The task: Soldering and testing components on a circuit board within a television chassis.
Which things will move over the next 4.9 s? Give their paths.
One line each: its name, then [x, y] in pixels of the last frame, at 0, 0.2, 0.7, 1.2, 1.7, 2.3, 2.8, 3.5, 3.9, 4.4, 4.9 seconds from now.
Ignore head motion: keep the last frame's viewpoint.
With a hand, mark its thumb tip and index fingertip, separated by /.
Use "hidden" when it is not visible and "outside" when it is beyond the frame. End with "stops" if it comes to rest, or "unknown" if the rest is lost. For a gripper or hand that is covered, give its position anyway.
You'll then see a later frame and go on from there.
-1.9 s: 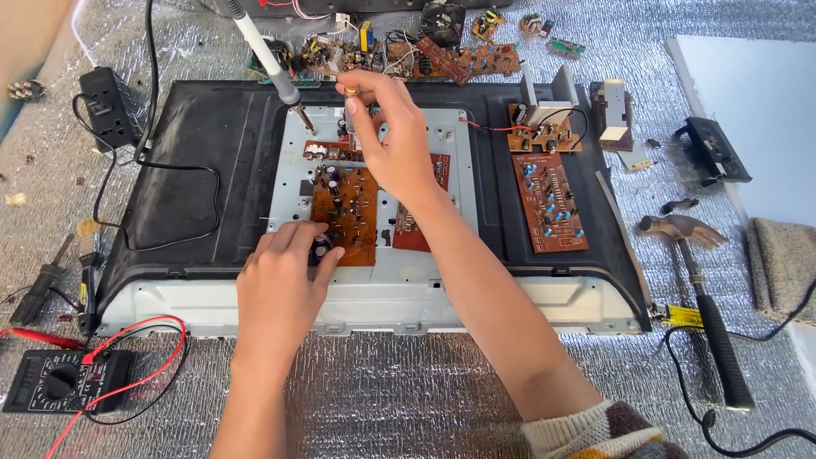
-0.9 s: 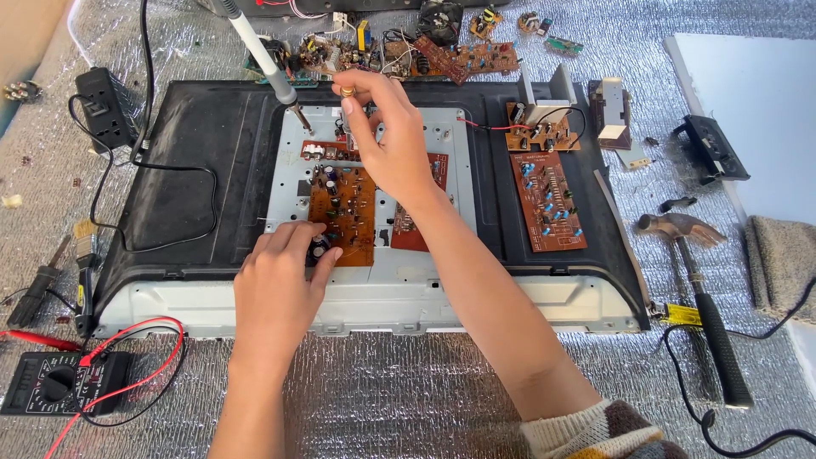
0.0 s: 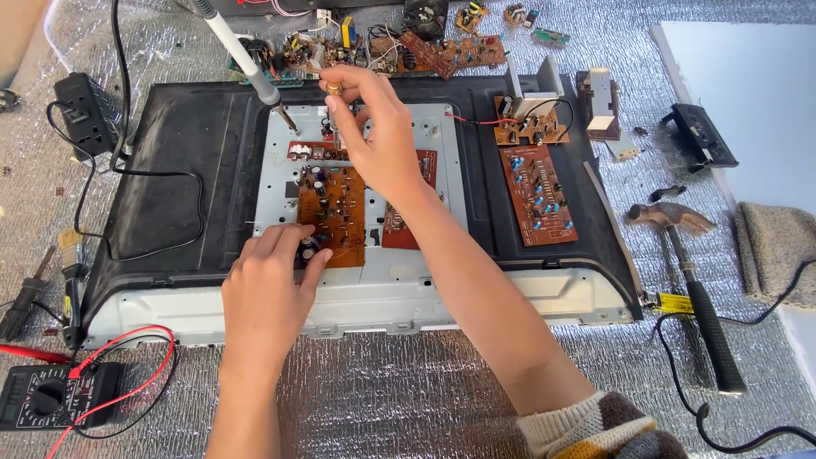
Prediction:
clear tester screwdriver with gold cap: [334, 112] [335, 112] [323, 112] [320, 112] [320, 113] [319, 117] [313, 118] [320, 112] [316, 115] [318, 115] [320, 109]
right hand: [332, 100]/[322, 77] [331, 100]/[322, 80] [327, 99]/[315, 79] [326, 99]/[317, 78] [327, 97]/[318, 78] [324, 103]/[314, 88] [316, 102]/[303, 90] [317, 101]/[306, 85] [311, 104]/[297, 91] [312, 105]/[300, 86] [330, 88]/[320, 64]

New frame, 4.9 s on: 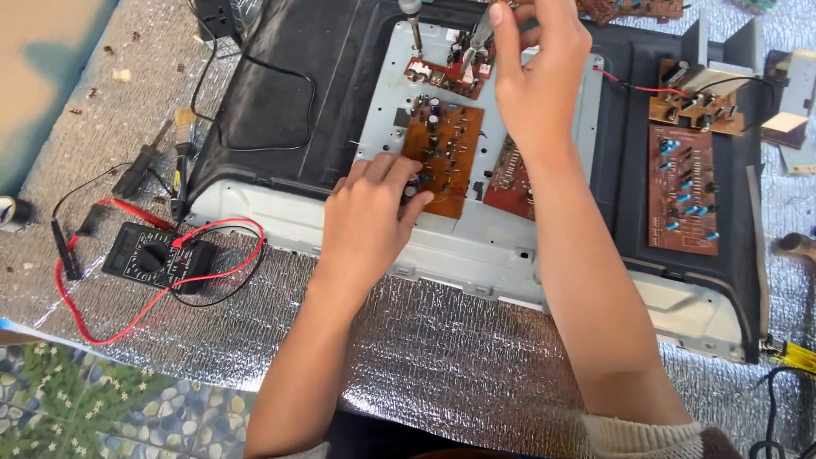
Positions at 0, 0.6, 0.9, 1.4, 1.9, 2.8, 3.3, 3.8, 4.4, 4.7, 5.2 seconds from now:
clear tester screwdriver with gold cap: [482, 32] [479, 34] [477, 33] [470, 37] [469, 37] [463, 43] [469, 39] [475, 44] [479, 45] [462, 48] [462, 46]
right hand: [503, 7]/outside [496, 12]/[489, 1] [495, 11]/[486, 0] [481, 14]/[476, 4] [483, 15]/[475, 9] [472, 19]/[466, 10] [480, 13]/[475, 1] [492, 19]/[483, 4] [500, 16]/[491, 7] [475, 17]/[469, 5] [477, 17]/[478, 14]

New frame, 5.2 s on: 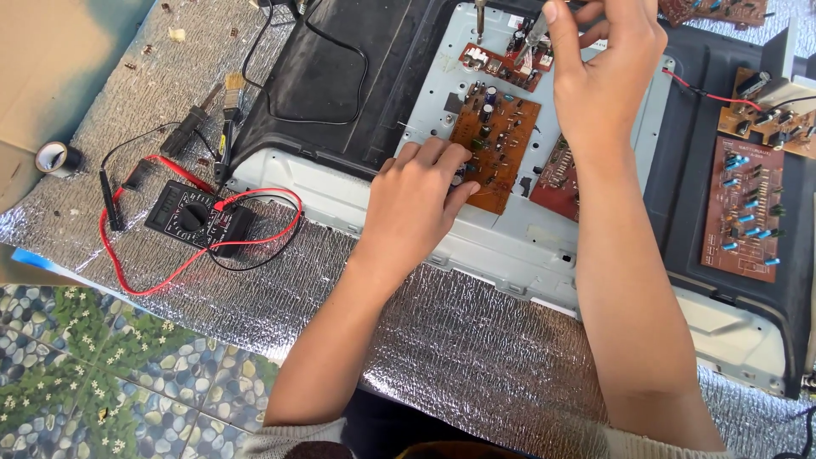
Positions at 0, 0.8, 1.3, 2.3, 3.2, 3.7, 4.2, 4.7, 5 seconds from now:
clear tester screwdriver with gold cap: [537, 31] [548, 29] [544, 30] [542, 32] [547, 34] [546, 36] [551, 32] stops
right hand: [558, 1]/outside outside outside [562, 2]/[564, 2] outside/[567, 3] outside/[582, 44] outside outside outside

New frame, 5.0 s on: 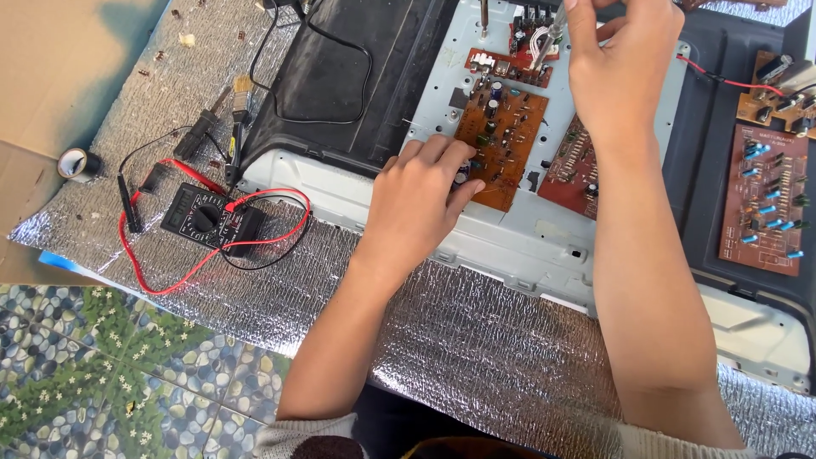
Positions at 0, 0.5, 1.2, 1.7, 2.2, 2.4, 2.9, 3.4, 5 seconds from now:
clear tester screwdriver with gold cap: [556, 26] [566, 26] [567, 27] [567, 29] [567, 30] [565, 31] [571, 29] [577, 21] hidden

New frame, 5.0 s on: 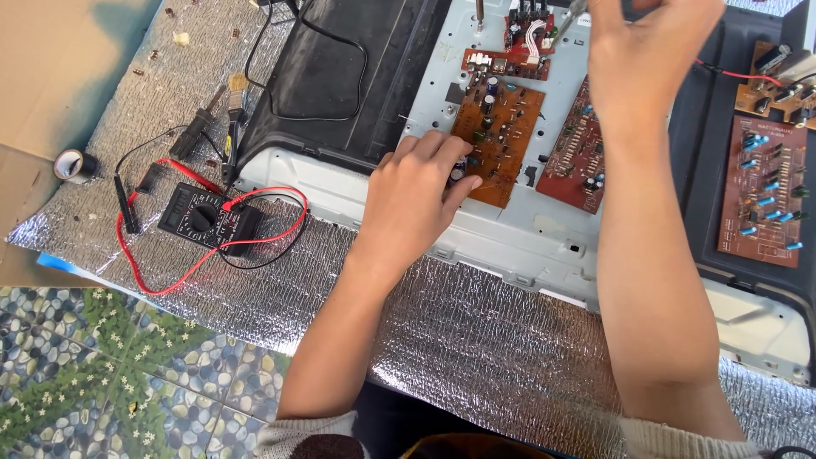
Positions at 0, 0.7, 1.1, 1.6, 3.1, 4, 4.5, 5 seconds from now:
clear tester screwdriver with gold cap: hidden [562, 24] [535, 31] [517, 28] [549, 25] outside outside [593, 5]
left hand: [474, 180]/[463, 155] [474, 180]/[464, 154] [474, 181]/[463, 156] [473, 180]/[462, 155] [475, 179]/[465, 154] [472, 180]/[467, 156] [486, 165]/[467, 150] [487, 147]/[472, 142]

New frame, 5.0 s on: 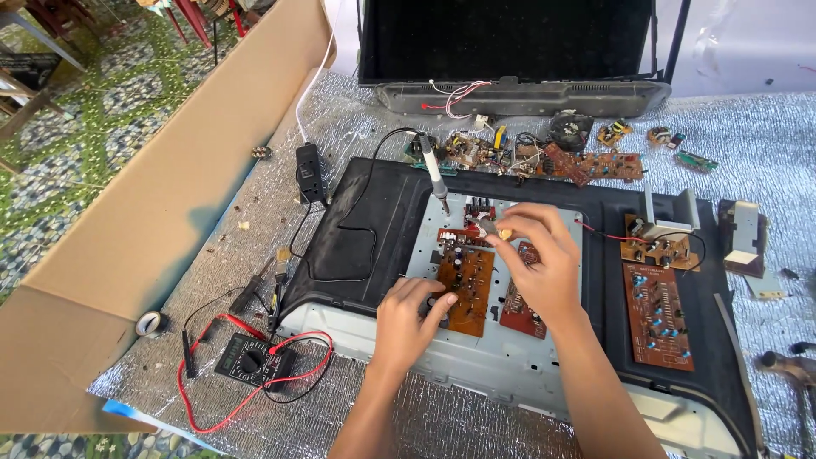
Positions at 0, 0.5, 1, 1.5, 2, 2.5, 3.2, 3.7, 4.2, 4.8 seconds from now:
clear tester screwdriver with gold cap: [491, 229] [492, 215] [487, 211] [476, 213] [476, 209] [476, 211] [480, 210] [483, 209] [486, 213] [491, 221]
right hand: [495, 231]/[498, 223] [504, 216]/[495, 197] [493, 212]/[494, 204] [496, 214]/[491, 200] [497, 213]/[492, 198] [496, 214]/[491, 199] [500, 212]/[495, 197] [501, 210]/[497, 196] [491, 216]/[495, 205] [487, 224]/[503, 216]

